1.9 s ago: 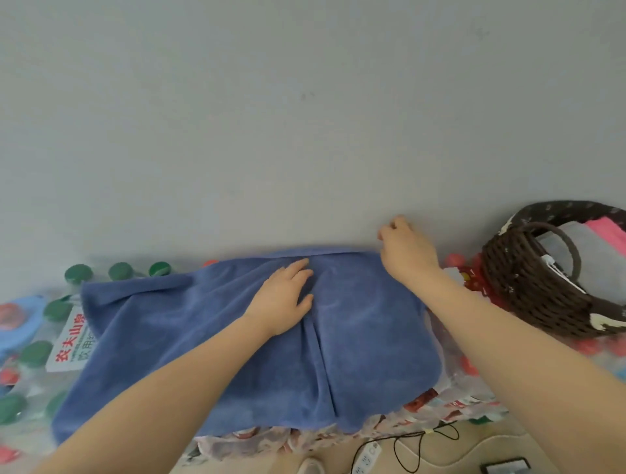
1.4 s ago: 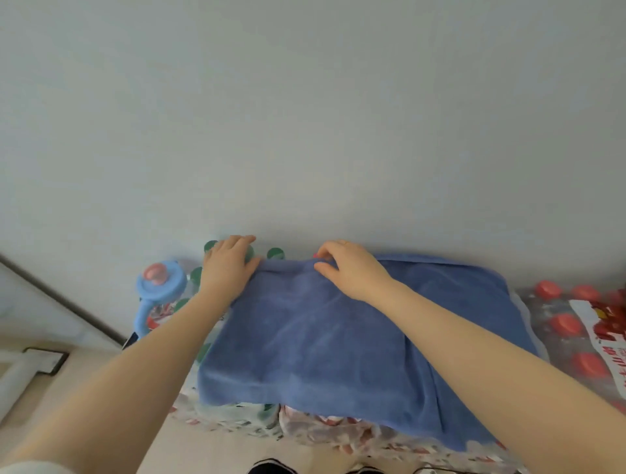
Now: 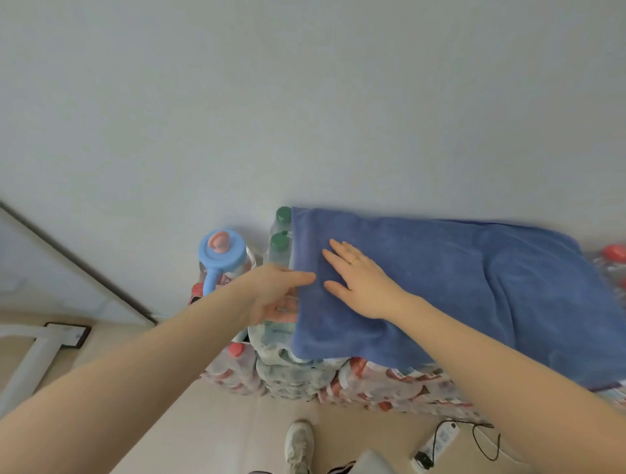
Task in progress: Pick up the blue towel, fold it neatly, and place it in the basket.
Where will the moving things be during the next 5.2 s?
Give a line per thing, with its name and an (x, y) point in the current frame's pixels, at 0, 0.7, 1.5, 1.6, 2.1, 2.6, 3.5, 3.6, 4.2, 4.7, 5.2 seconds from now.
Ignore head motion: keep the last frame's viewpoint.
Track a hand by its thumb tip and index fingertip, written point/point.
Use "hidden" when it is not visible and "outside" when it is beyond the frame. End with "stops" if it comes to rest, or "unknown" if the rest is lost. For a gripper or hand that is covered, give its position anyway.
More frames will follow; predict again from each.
blue towel: (450, 293) (450, 303) (482, 287) (500, 292) (540, 298) (521, 287) (514, 287) (517, 288) outside outside outside
left hand: (317, 278)/(319, 284) (309, 342)/(303, 347) (541, 308)/(540, 314) (564, 311)/(556, 322) (572, 315)/(568, 329) (556, 313)/(563, 320) (551, 281)/(555, 302) (552, 278)/(558, 296) outside (560, 121)/(584, 122) outside
right hand: (324, 279)/(324, 243) (386, 295)/(399, 257) outside (619, 364)/(609, 360) (619, 316)/(617, 318) (573, 308)/(566, 275) (557, 315)/(536, 292) (560, 316)/(538, 289) outside outside outside

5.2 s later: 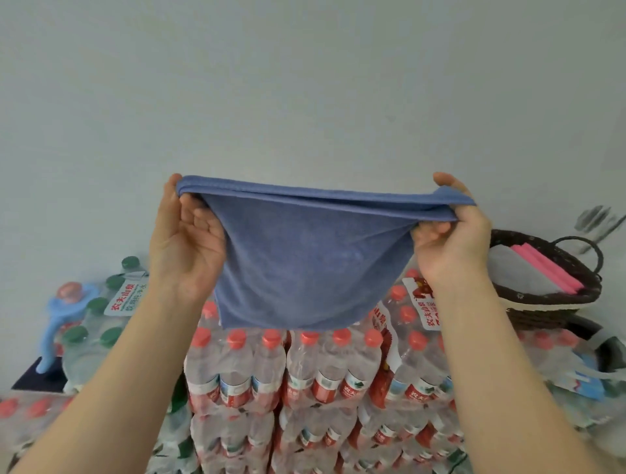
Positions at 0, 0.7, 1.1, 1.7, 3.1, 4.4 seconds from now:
blue towel: (313, 254) (291, 325) (286, 313) (283, 312) (279, 320) (272, 314)
left hand: (186, 181)/(182, 178) (205, 255)/(208, 259) (213, 243)/(214, 247) (212, 249)/(198, 246) (208, 362)/(208, 367) (182, 350)/(193, 335)
right hand: (435, 196)/(436, 179) (368, 276)/(370, 271) (342, 251)/(339, 247) (328, 267)/(336, 254) (354, 356)/(351, 352) (367, 341)/(355, 340)

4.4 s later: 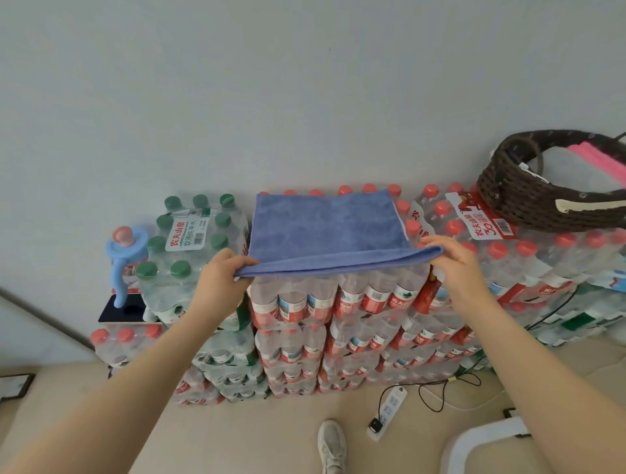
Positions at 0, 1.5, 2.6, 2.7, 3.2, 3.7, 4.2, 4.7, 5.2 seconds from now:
blue towel: (331, 235) (331, 222) (347, 214) (360, 215) (382, 218) (355, 218) (352, 221) (360, 221) (354, 217)
left hand: (250, 273)/(256, 260) (257, 208)/(247, 203) (374, 222)/(363, 194) (387, 228)/(378, 196) (415, 232)/(408, 201) (351, 182)/(352, 179) (353, 193)/(363, 180) (332, 205)/(323, 201) (338, 197)/(332, 201)
right hand: (426, 251)/(416, 250) (392, 194)/(398, 183) (401, 198)/(409, 198) (412, 200)/(419, 195) (432, 190)/(430, 193) (361, 204)/(364, 205) (355, 217)/(361, 191) (360, 212)/(364, 187) (343, 211)/(356, 189)

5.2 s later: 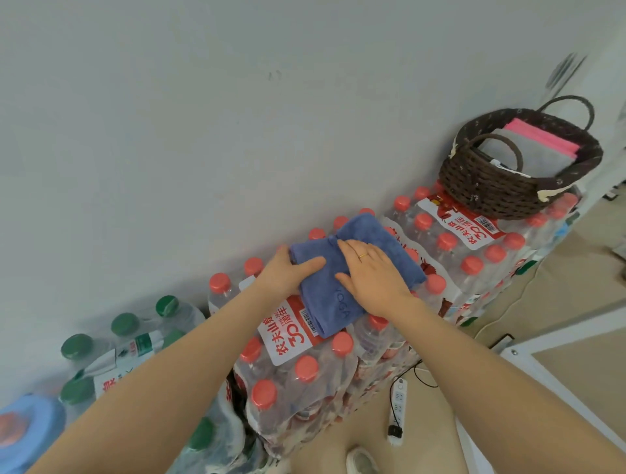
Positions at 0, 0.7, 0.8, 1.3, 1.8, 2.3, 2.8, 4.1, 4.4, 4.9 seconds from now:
blue towel: (352, 274) (372, 259) (380, 257) (390, 259) (390, 243) (375, 256) (422, 193) (522, 156) (520, 149) (518, 151)
left hand: (326, 258)/(314, 259) (365, 230)/(366, 236) (370, 225)/(377, 236) (387, 247)/(373, 241) (374, 269)/(371, 231) (339, 267)/(357, 225) (394, 176)/(393, 172) (487, 160)/(493, 133) (484, 171)/(485, 168) (482, 149)/(488, 157)
right hand: (336, 270)/(338, 235) (368, 211)/(342, 237) (356, 216)/(349, 237) (393, 263)/(393, 244) (352, 253)/(354, 223) (380, 296)/(393, 242) (462, 180)/(448, 200) (531, 168)/(565, 162) (507, 166)/(501, 168) (514, 165)/(509, 177)

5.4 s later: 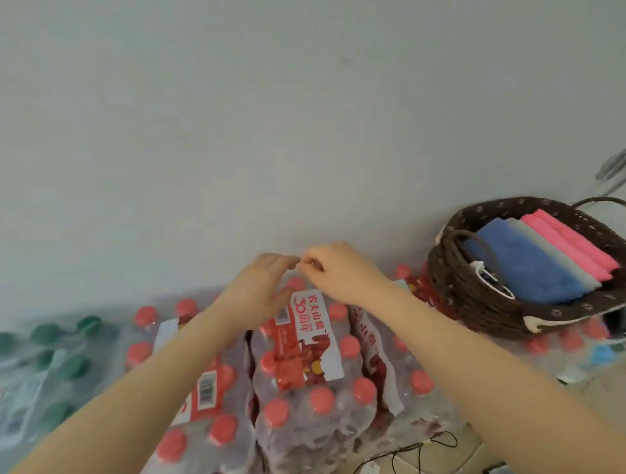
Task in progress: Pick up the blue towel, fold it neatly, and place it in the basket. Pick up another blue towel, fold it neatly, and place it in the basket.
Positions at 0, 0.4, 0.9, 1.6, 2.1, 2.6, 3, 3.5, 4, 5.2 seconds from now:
left hand: (296, 285)/(299, 263) outside unknown
right hand: (298, 261)/(298, 269) outside unknown

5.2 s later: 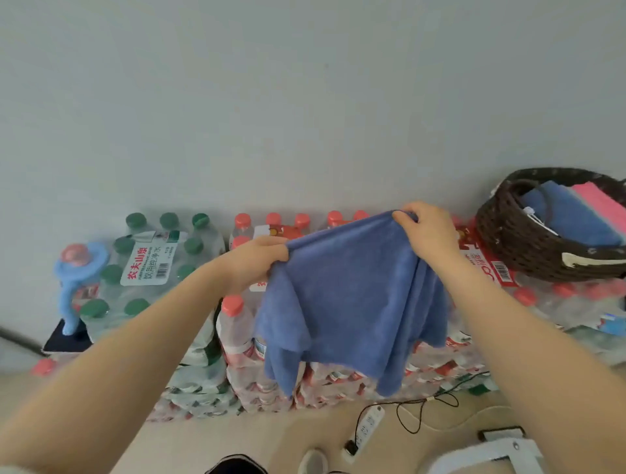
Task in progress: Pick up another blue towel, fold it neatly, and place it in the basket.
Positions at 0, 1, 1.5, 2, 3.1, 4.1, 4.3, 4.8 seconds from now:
blue towel: (347, 298) (267, 264) (273, 266) (318, 260) (296, 266) (241, 267) (231, 271) (253, 280)
left hand: (290, 260)/(290, 265) (230, 229)/(239, 226) (352, 256)/(356, 230) (324, 233)/(313, 207) (172, 249)/(175, 250) (107, 255)/(89, 273) (127, 292)/(90, 306) (140, 270)/(130, 282)
right hand: (398, 209)/(402, 223) (318, 218)/(323, 221) (392, 265)/(403, 256) (423, 199)/(423, 189) (200, 282)/(203, 283) (129, 271)/(118, 269) (171, 264)/(158, 267) (258, 264)/(241, 264)

